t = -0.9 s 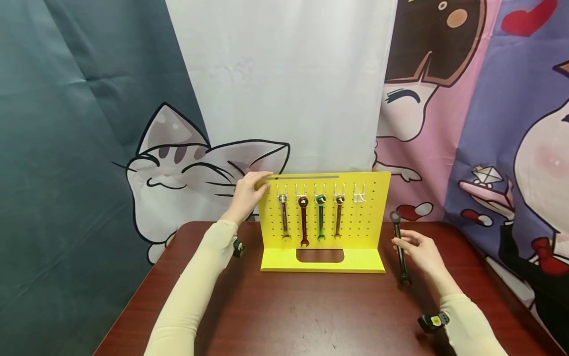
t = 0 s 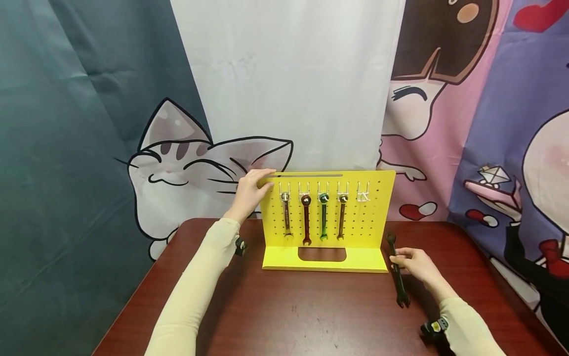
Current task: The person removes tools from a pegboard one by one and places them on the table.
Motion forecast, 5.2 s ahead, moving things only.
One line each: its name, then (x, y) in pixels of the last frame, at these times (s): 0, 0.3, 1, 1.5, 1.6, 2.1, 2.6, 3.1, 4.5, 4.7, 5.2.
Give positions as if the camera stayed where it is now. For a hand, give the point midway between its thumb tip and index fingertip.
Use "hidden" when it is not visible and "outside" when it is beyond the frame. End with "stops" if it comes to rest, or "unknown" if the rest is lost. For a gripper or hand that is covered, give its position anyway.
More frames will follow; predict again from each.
right hand: (394, 258) (394, 262) (391, 268) (393, 270) (392, 271) (393, 270) (393, 262) (374, 242) (344, 210) stops

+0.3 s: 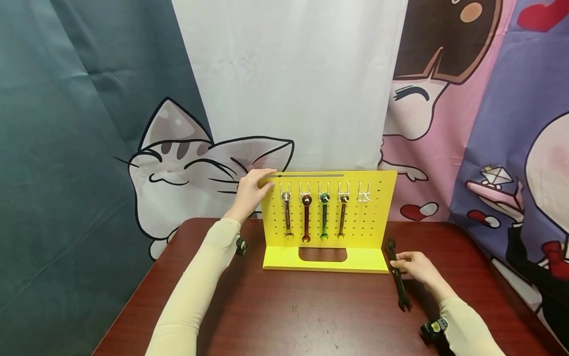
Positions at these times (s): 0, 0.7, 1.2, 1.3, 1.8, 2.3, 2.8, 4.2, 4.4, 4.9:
right hand: (394, 263) (392, 268) (394, 270) (393, 271) (393, 270) (393, 263) (375, 242) (345, 210) stops

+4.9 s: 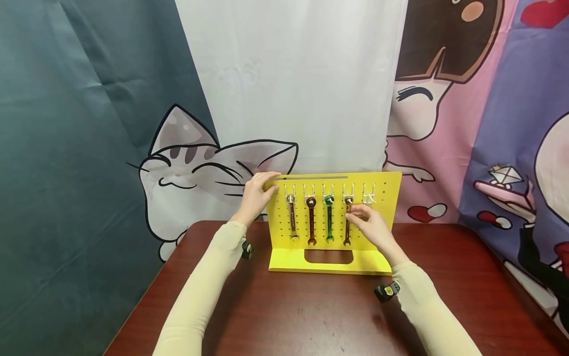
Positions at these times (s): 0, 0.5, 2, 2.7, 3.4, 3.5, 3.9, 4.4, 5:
gold wrench: (348, 221) (349, 224) (357, 221) (361, 220) (369, 221) (370, 222) (376, 223) (383, 226) (392, 229)
right hand: (348, 212) (348, 215) (356, 209) (361, 209) (370, 210) (371, 211) (377, 212) (385, 214) (392, 219)

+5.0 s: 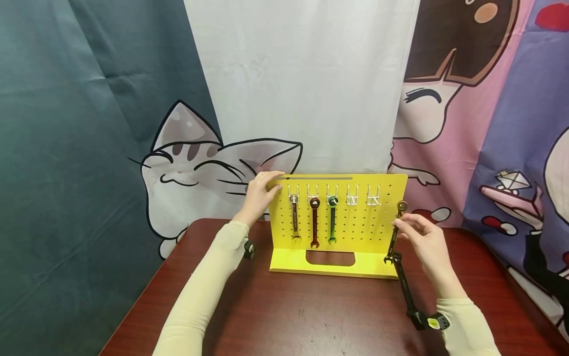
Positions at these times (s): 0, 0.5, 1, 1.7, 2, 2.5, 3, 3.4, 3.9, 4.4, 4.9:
gold wrench: (396, 232) (402, 235) (408, 239) (414, 246) (413, 251) (412, 257) (412, 266) (414, 274) (418, 283) (418, 287) (416, 287)
right hand: (397, 222) (404, 224) (409, 228) (415, 234) (414, 237) (412, 244) (410, 252) (412, 260) (414, 268) (414, 274) (413, 275)

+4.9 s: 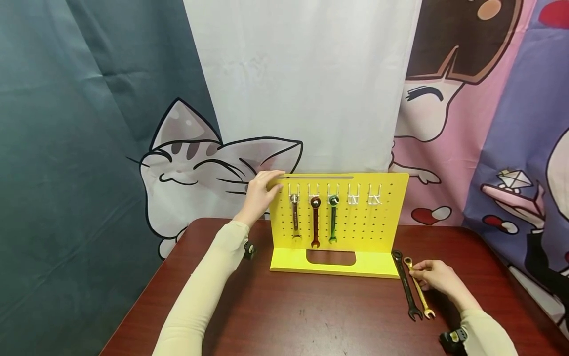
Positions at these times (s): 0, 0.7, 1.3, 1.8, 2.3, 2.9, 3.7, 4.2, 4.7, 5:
right hand: (414, 274) (414, 275) (413, 268) (393, 246) (365, 229) (336, 220) (333, 214) (333, 218) stops

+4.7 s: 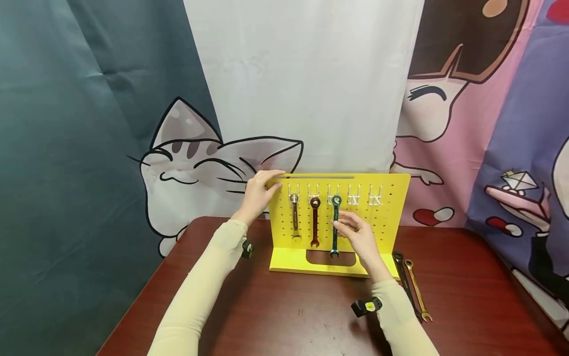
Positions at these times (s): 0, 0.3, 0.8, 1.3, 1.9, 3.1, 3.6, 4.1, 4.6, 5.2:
green wrench: (335, 226) (335, 229) (336, 233) (359, 233) (403, 237) (429, 274) (430, 283) (431, 290) stops
right hand: (335, 218) (335, 219) (336, 223) (358, 224) (402, 229) (428, 262) (430, 273) (430, 280) stops

